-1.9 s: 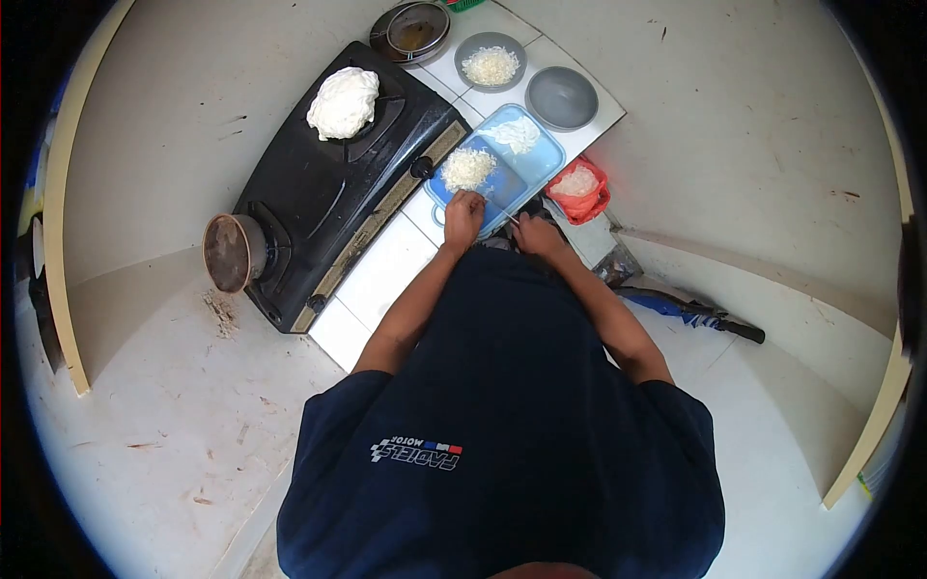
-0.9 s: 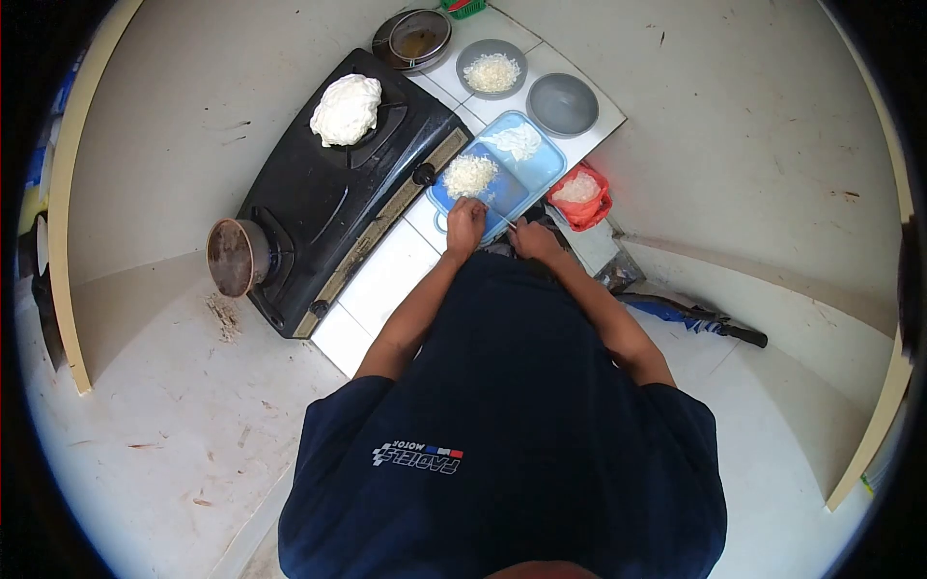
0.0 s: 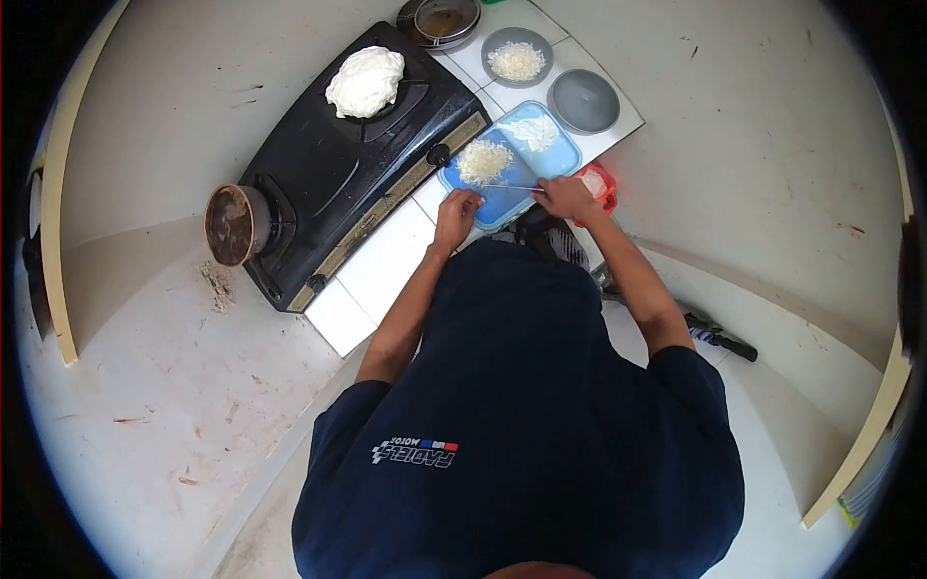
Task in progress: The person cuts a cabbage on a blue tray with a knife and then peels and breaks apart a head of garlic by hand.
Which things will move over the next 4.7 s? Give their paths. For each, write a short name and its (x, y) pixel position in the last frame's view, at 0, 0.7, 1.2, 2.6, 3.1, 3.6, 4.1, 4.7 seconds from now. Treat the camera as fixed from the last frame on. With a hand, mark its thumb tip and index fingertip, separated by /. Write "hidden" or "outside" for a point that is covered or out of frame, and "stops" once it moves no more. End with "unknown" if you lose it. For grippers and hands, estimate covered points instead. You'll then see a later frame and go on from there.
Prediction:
kitchen knife: (519, 187) (504, 178) (527, 191) (521, 213) stops
small white cabbage piece: (479, 200) (464, 192) (498, 192) stops
left hand: (479, 203)/(479, 199) (464, 195)/(463, 193) (501, 197)/(501, 195) stops
right hand: (533, 196)/(545, 190) (516, 186)/(529, 178) (538, 204)/(550, 210) (523, 223)/(537, 226) stops

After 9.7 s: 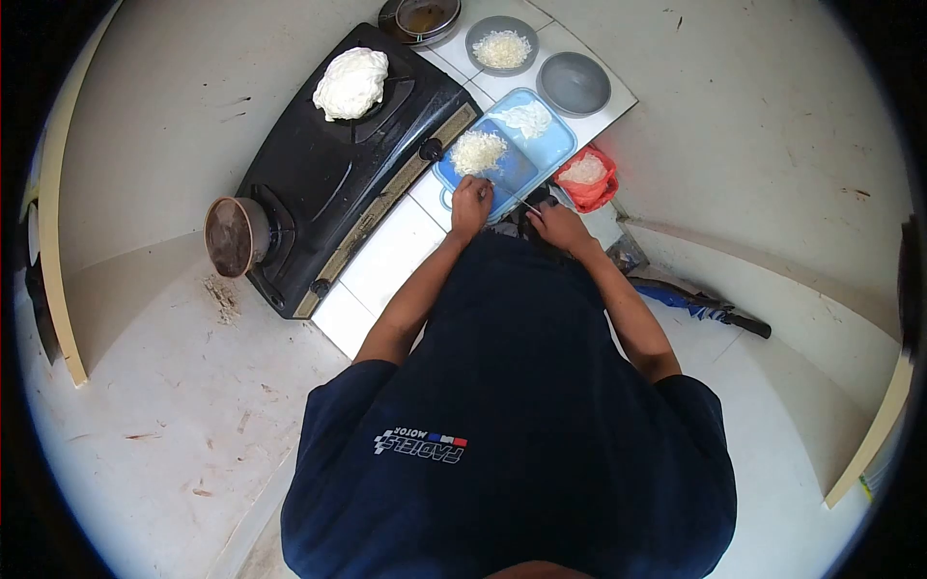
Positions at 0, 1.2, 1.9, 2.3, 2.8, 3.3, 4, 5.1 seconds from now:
kitchen knife: (523, 201) (524, 193) (528, 169) (517, 193) stops
right hand: (528, 216)/(542, 215) (529, 202)/(542, 201) (539, 182)/(552, 178) (529, 209)/(543, 209) (525, 212)/(540, 213) (520, 209)/(534, 208) (522, 212)/(538, 214) (517, 208)/(531, 209)

